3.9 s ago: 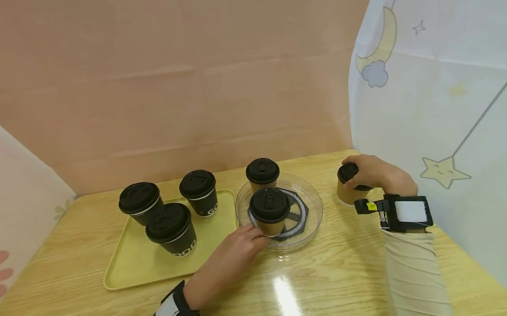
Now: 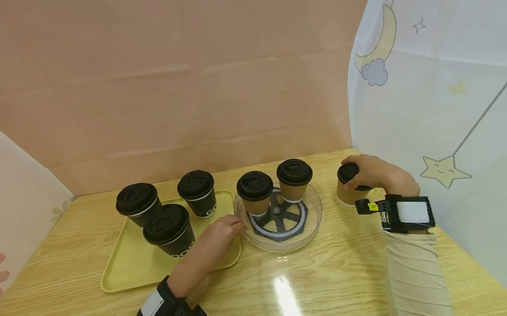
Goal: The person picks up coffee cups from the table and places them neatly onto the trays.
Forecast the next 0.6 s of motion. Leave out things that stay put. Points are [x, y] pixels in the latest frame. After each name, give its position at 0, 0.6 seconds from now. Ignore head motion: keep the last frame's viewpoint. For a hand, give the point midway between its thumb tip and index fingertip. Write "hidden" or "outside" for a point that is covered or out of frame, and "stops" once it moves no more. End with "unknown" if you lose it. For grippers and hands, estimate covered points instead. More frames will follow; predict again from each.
left hand: [245, 234] [257, 244]

